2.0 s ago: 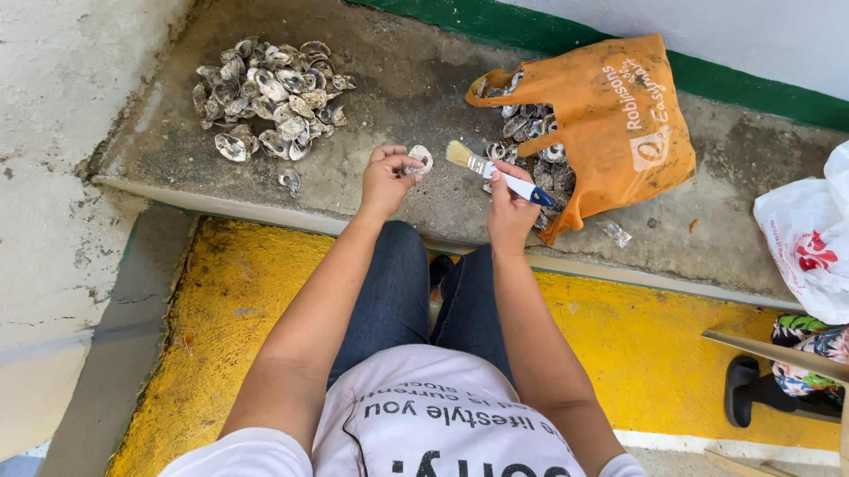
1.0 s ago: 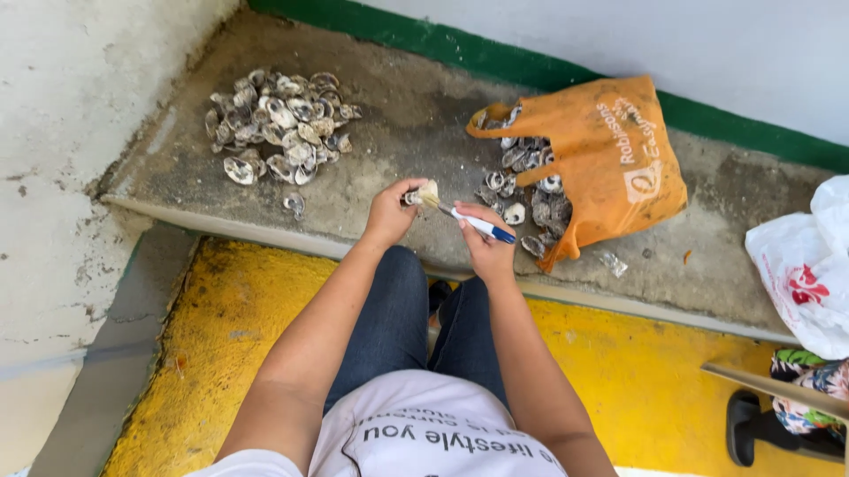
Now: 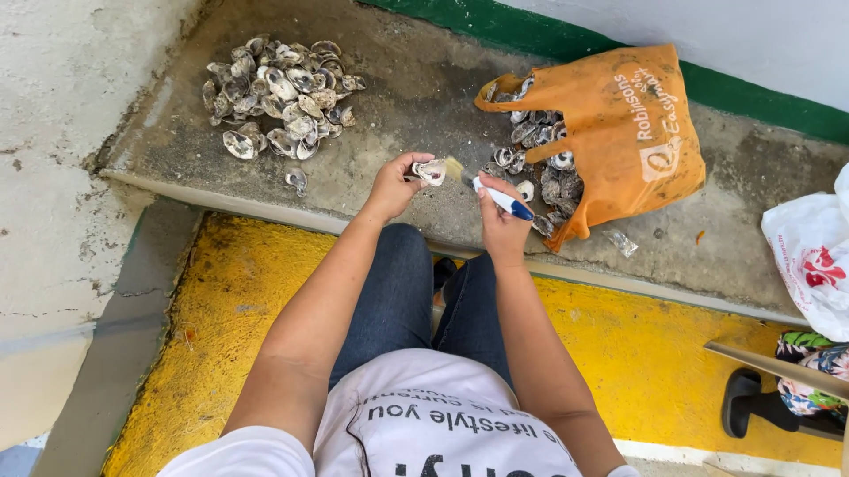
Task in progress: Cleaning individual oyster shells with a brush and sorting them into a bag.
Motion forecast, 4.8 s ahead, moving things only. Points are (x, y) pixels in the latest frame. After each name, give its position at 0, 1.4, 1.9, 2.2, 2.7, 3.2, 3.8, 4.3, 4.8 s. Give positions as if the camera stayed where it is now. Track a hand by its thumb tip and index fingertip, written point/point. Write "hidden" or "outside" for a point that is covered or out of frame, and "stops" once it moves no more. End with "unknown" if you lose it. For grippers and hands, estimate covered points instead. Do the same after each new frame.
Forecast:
paintbrush with white and blue handle: (488, 191) (467, 188) (487, 187) (488, 188) (471, 187) (489, 204) (485, 232) (481, 236) (473, 225)
whitish oyster shell: (428, 171) (431, 170) (429, 170) (428, 174) (426, 163) (395, 153) hidden hidden hidden
cupped gray and white oyster shell: (504, 156) (504, 156) (504, 156) (504, 156) (504, 156) (504, 156) (504, 156) (527, 168) (497, 131)
left hand: (427, 183)/(434, 159) (424, 183)/(433, 157) (423, 182)/(427, 150) (424, 184)/(431, 155) (412, 155)/(415, 162) (383, 156)/(384, 156) (351, 104)/(331, 81) (516, 187)/(532, 178) (485, 143)/(491, 133)
right hand: (481, 192)/(482, 181) (461, 191)/(459, 184) (480, 186)/(481, 176) (483, 186)/(484, 178) (466, 189)/(468, 178) (484, 203)/(486, 194) (487, 231)/(487, 226) (475, 233)/(475, 228) (472, 226)/(472, 220)

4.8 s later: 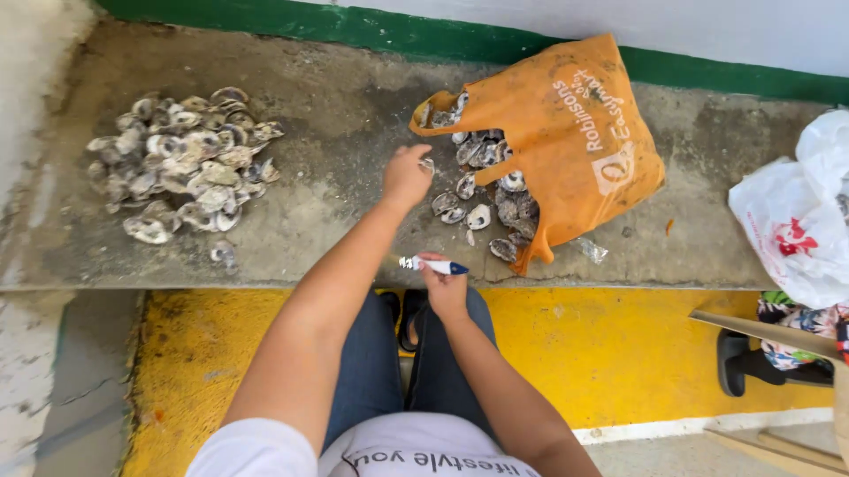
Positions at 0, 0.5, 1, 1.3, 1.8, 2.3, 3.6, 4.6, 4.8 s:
paintbrush with white and blue handle: (422, 264) (443, 222) (426, 230) (449, 235) (418, 249) (428, 248) (422, 242) (435, 216) (438, 206)
cupped gray and white oyster shell: (426, 167) (380, 197) (366, 210) (365, 214) (374, 212) (374, 216) (369, 206) (358, 213) (355, 212)
left hand: (422, 166)/(427, 154) (379, 170)/(384, 162) (371, 193)/(374, 165) (376, 194)/(378, 160) (379, 194)/(382, 160) (376, 189)/(381, 157) (372, 186)/(376, 155) (368, 194)/(370, 161) (365, 191)/(361, 160)
right hand: (421, 265)/(421, 257) (440, 229)/(444, 212) (419, 235)/(421, 219) (443, 239)/(447, 224) (412, 250)/(412, 237) (422, 253)/(422, 239) (414, 244)/(416, 231) (435, 220)/(437, 205) (444, 207)/(442, 194)

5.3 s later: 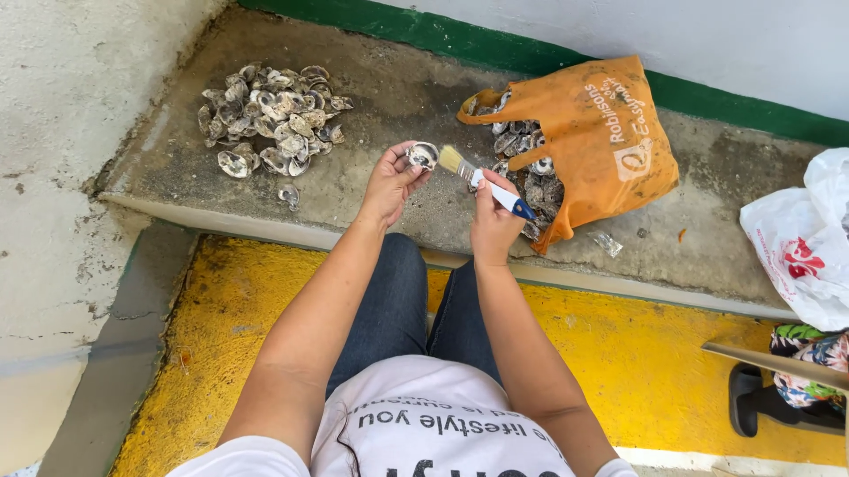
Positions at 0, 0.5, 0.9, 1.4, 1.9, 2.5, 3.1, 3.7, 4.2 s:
paintbrush with white and blue handle: (486, 184) (468, 190) (458, 191) (463, 200) (462, 196) (464, 195) (475, 193) (452, 193) (470, 185)
left hand: (420, 166)/(417, 145) (422, 164)/(423, 140) (422, 168)/(424, 141) (415, 164)/(419, 142) (421, 173)/(427, 148) (414, 163)/(418, 141) (414, 161)/(413, 145) (420, 173)/(423, 166) (417, 173)/(412, 165)
right hand: (483, 183)/(485, 173) (461, 192)/(463, 179) (452, 193)/(453, 182) (458, 201)/(458, 192) (457, 199)/(457, 187) (458, 198)/(460, 185) (472, 194)/(473, 185) (446, 196)/(448, 183) (463, 185)/(464, 175)

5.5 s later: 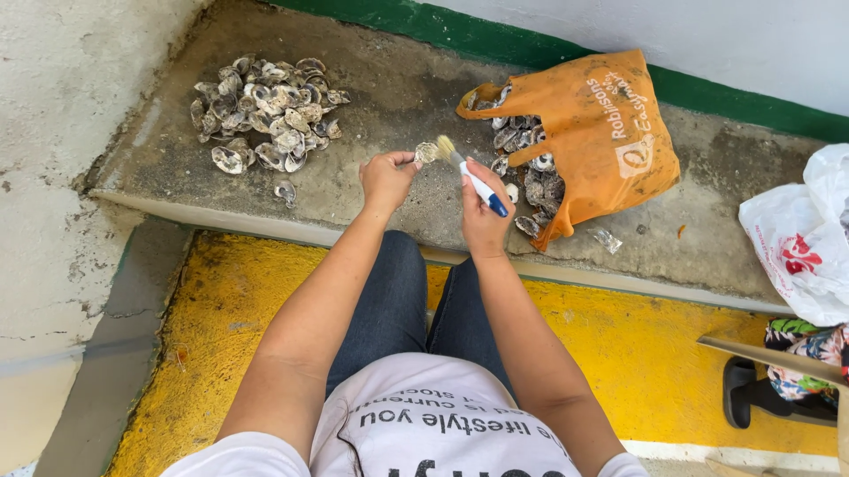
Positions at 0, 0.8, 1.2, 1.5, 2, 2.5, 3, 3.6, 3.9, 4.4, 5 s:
left hand: (421, 162)/(415, 159) (415, 152)/(420, 154) (417, 156)/(418, 156) (422, 162)/(418, 156) (420, 163)/(414, 159) (426, 162)/(421, 156) (408, 144)/(416, 148) (426, 156)/(427, 155) (425, 158)/(426, 158) (414, 150)/(419, 153) (419, 156)/(421, 135)

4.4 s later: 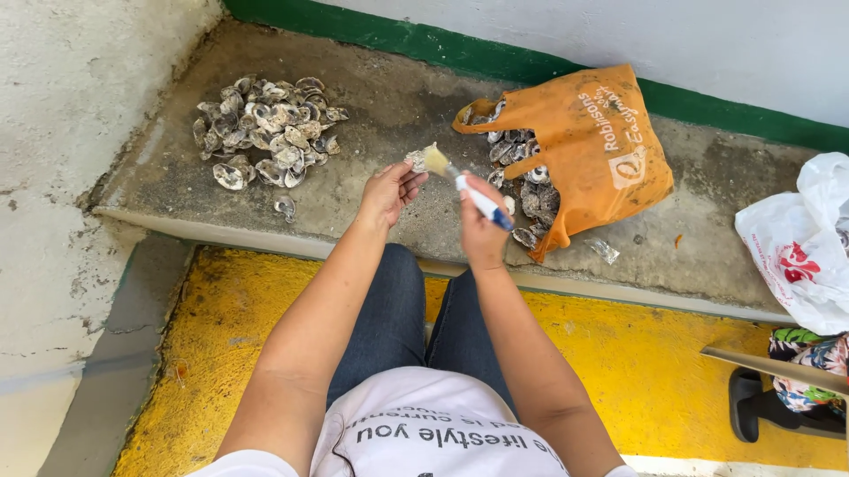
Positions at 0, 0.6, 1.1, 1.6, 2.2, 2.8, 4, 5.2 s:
paintbrush with white and blue handle: (468, 188) (461, 193) (477, 192) (463, 213) (452, 221) (446, 221) (454, 221) (449, 212)
cupped gray and white oyster shell: (421, 159) (416, 164) (416, 165) (414, 194) (416, 205) (417, 206) (412, 199) (413, 196)
left hand: (408, 160)/(414, 163) (413, 167)/(415, 146) (421, 180)/(421, 149) (415, 200)/(415, 179) (416, 214)/(415, 195) (414, 214)/(414, 197) (410, 204)/(408, 187) (409, 201)/(408, 186)
right hand: (463, 194)/(467, 180) (454, 197)/(455, 184) (472, 189)/(474, 180) (464, 212)/(464, 206) (452, 220)/(451, 215) (443, 226)/(445, 214) (449, 222)/(450, 212) (446, 215)/(447, 205)

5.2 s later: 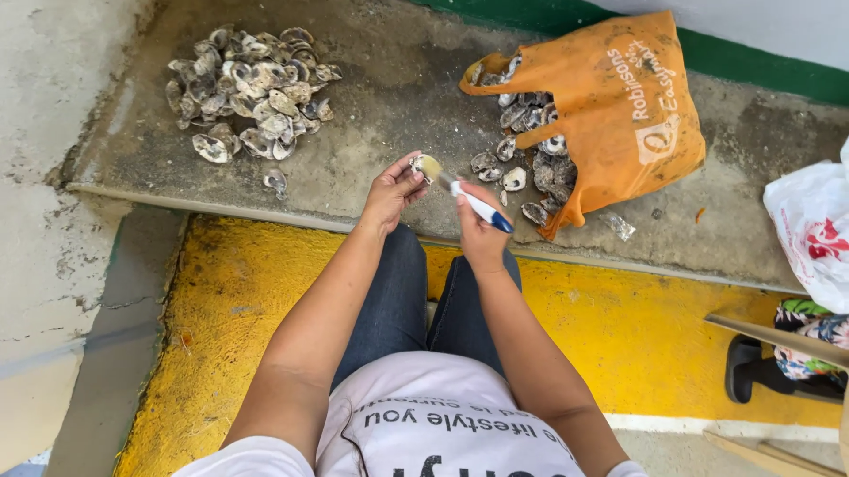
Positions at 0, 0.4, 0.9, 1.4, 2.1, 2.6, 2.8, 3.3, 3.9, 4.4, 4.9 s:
paintbrush with white and blue handle: (464, 195) (488, 223) (468, 237) (468, 230) (473, 202) (482, 202) (476, 200) (473, 205) (481, 204) (462, 209) (490, 202)
cupped gray and white oyster shell: (423, 167) (323, 123) hidden hidden hidden hidden hidden hidden hidden hidden hidden
flat gray oyster shell: (483, 162) (483, 162) (483, 162) (473, 155) (427, 186) (431, 187) (431, 188) (431, 192) (433, 188) (436, 186) (434, 179)
left hand: (419, 173)/(419, 154) (330, 133)/(316, 113) (468, 151)/(473, 150) (465, 171)/(463, 166) (428, 195)/(434, 177) stops
right hand: (460, 198)/(462, 187) (496, 221)/(491, 215) (470, 233)/(469, 231) (468, 226)/(467, 224) (469, 205)/(472, 195) (476, 206)/(478, 196) (472, 206)/(476, 197) (467, 207)/(470, 198) (474, 205)/(476, 195) (462, 212)/(465, 201) (484, 204)/(487, 196)

